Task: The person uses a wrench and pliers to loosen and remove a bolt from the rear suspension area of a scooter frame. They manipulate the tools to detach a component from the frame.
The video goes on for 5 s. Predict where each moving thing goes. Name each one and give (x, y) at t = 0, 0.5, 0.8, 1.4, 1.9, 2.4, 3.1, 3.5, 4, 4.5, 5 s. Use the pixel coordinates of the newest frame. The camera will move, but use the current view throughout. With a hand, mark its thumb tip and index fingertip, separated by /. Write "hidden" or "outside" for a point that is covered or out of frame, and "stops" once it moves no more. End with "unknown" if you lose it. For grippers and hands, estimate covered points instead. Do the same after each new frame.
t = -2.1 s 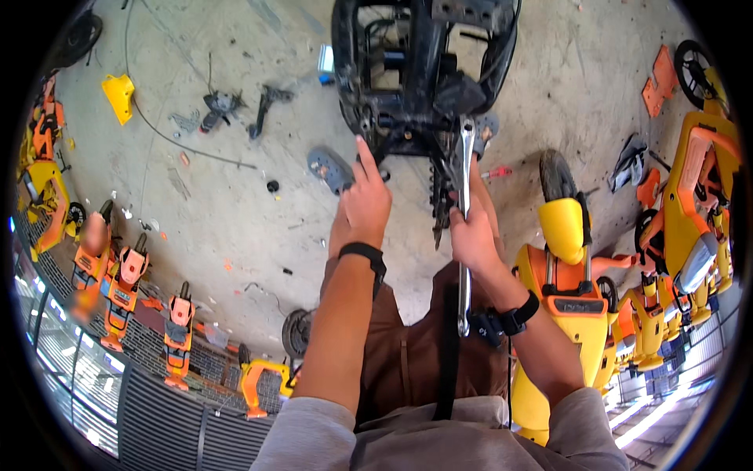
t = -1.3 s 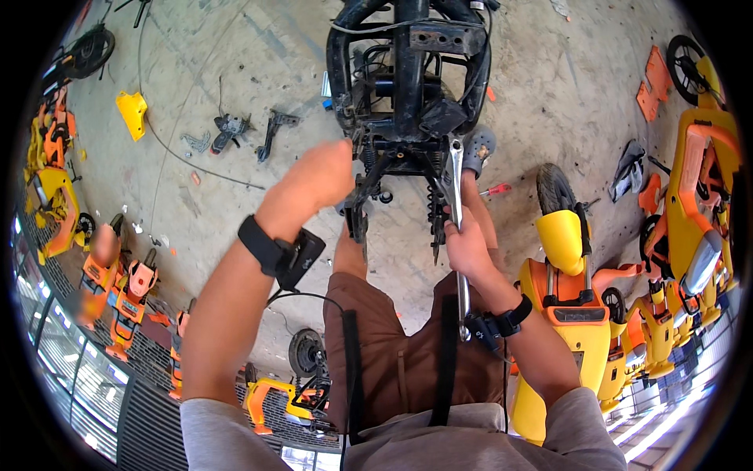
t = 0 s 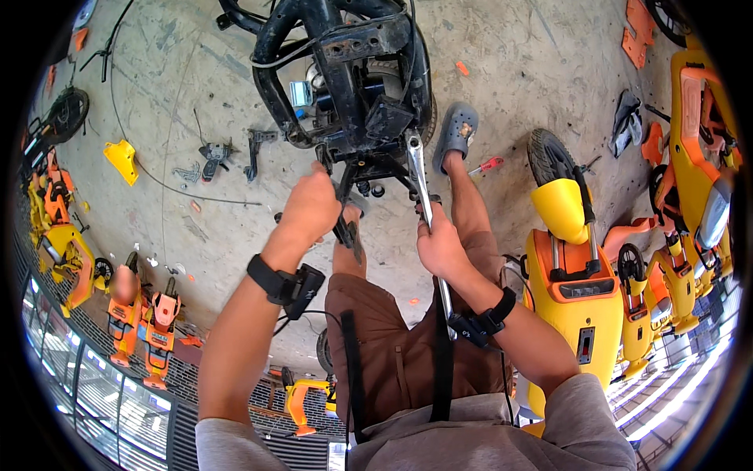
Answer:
long silver ring wrench: (429, 228) (439, 226) (448, 228) (452, 229) (447, 225) (441, 224) (451, 229) (453, 227) (449, 226) (443, 225) (441, 224)
dark adjustable wrench: (324, 170) (334, 173) (340, 182) (319, 225) (306, 174) (324, 179) (344, 189) (323, 219) (301, 187) (313, 172) (319, 182)
left hand: (322, 195)/(316, 167) (350, 207)/(323, 176) (352, 200)/(331, 180) (326, 245)/(319, 230) (299, 196)/(299, 196) (333, 207)/(318, 196) (359, 215)/(335, 186) (331, 246)/(315, 226) (293, 215)/(295, 203) (311, 204)/(307, 199) (300, 190)/(292, 195)
right hand: (422, 223)/(423, 207) (427, 224)/(427, 211) (430, 218)/(427, 208) (435, 216)/(432, 206) (431, 218)/(427, 209) (429, 219)/(427, 207) (434, 223)/(429, 209) (436, 221)/(432, 198) (432, 218)/(428, 207) stops

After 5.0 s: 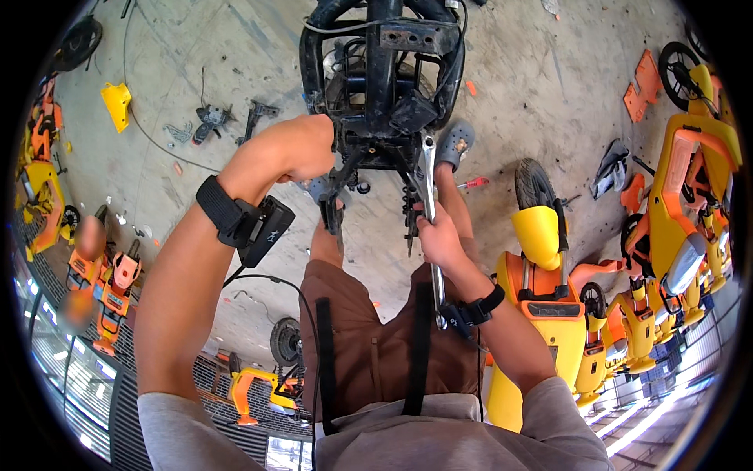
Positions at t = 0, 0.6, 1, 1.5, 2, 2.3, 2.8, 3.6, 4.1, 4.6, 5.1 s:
dark adjustable wrench: (330, 160) (331, 172) (324, 157) (330, 168) (326, 179) (320, 174) (330, 154) (342, 179) (327, 191) (318, 154) (313, 159)
left hand: (315, 161)/(304, 166) (337, 215)/(321, 177) (307, 179)/(316, 165) (333, 201)/(324, 174) (326, 200)/(323, 171) (321, 188)/(320, 172) (335, 170)/(329, 180) (346, 194)/(340, 196) (332, 205)/(331, 210) (318, 168)/(313, 181) (313, 172)/(310, 178)
right hand: (421, 220)/(418, 212) (422, 220)/(420, 211) (422, 218)/(420, 210) (421, 220)/(417, 211) (422, 220)/(419, 212) (421, 220)/(418, 211) (421, 222)/(420, 213) (424, 227)/(419, 212) (424, 226)/(420, 212) (422, 219)/(419, 211) (426, 250)/(412, 239)

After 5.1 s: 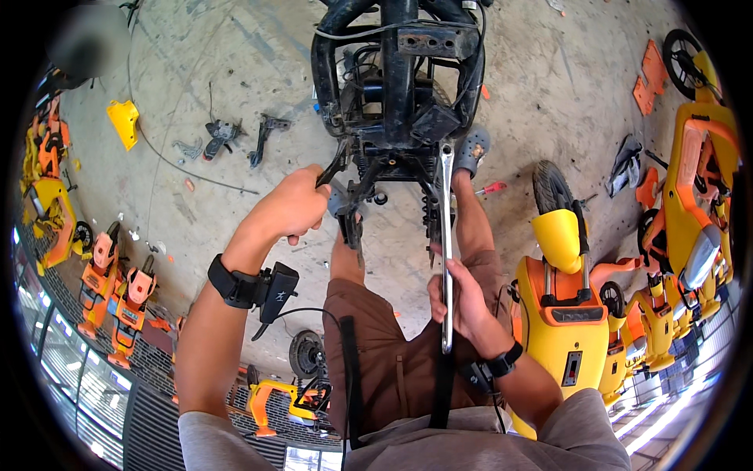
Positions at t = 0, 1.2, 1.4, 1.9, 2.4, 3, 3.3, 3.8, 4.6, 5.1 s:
dark adjustable wrench: (327, 174) (356, 190) (340, 198) (323, 172) (341, 166) (350, 200) (359, 191) (324, 204) (347, 180) (360, 188)
left hand: (328, 188)/(325, 194) (364, 211)/(359, 205) (345, 210)/(343, 201) (320, 177)/(314, 193) (338, 181)/(329, 194) (360, 230)/(343, 200) (375, 229)/(350, 193) (323, 231)/(317, 208) (353, 205)/(341, 188) (369, 221)/(346, 186)
right hand: (449, 262)/(433, 251) (470, 267)/(443, 273) (470, 267)/(446, 273) (467, 268)/(445, 273) (461, 268)/(439, 274) (460, 267)/(435, 273) (455, 265)/(431, 272) (460, 268)/(438, 272) (453, 270)/(434, 273) (449, 266)/(427, 274)

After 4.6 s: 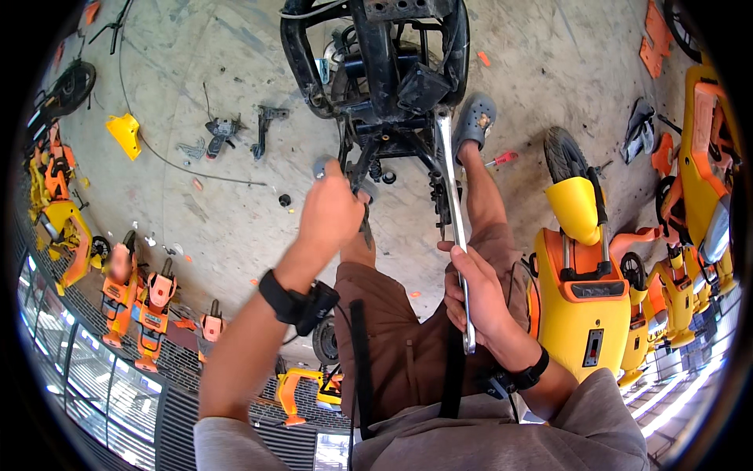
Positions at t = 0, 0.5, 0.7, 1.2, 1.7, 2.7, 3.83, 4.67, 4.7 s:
dark adjustable wrench: (341, 161) (359, 168) (356, 169) (324, 206) (324, 171) (357, 165) (327, 172) stops
left hand: (350, 187)/(336, 171) (372, 201)/(344, 168) (364, 203)/(343, 175) (321, 226)/(317, 207) (318, 192)/(315, 174) (373, 204)/(348, 169) (322, 190)/(318, 185) (322, 190)/(320, 178) (323, 189)/(320, 178)

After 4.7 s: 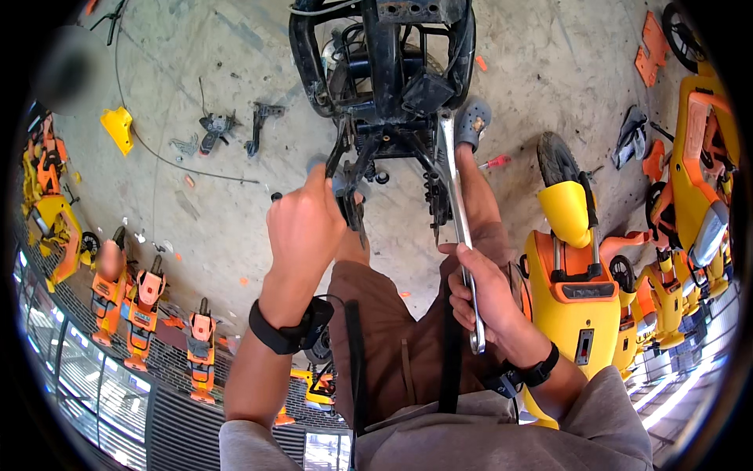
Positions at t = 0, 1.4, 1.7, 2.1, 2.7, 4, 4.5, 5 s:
dark adjustable wrench: (331, 166) (353, 172) (357, 172) (327, 206) (329, 161) (340, 165) (350, 162) (353, 166)
left hand: (326, 187)/(323, 176) (367, 215)/(344, 179) (369, 211)/(348, 179) (331, 235)/(325, 217) (324, 179)/(316, 182) (340, 181)/(336, 180) (360, 196)/(347, 176) (368, 191)/(350, 167)

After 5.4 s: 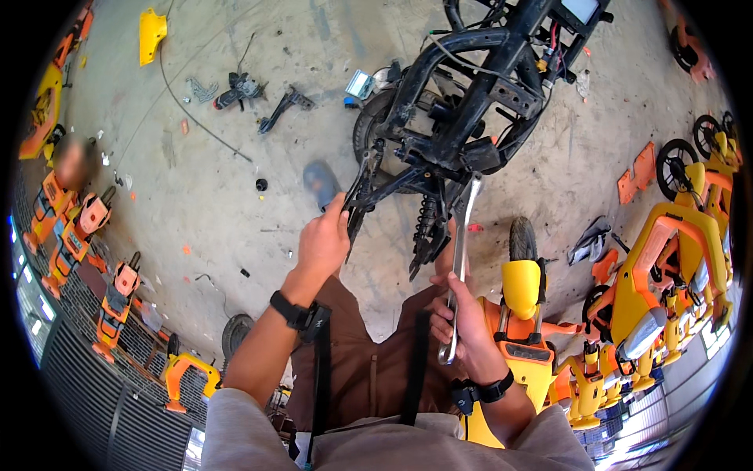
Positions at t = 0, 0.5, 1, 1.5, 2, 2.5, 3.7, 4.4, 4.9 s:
dark adjustable wrench: (352, 193) (396, 156) (378, 185) (351, 194) (382, 174) (383, 174) (357, 191) (393, 169) (382, 181)
left hand: (348, 214)/(344, 195) (385, 184)/(382, 181) (374, 211)/(373, 182) (346, 216)/(345, 189) (359, 208)/(371, 171) (364, 201)/(376, 164) (351, 221)/(353, 185) (383, 207)/(384, 176) (379, 217)/(376, 188)

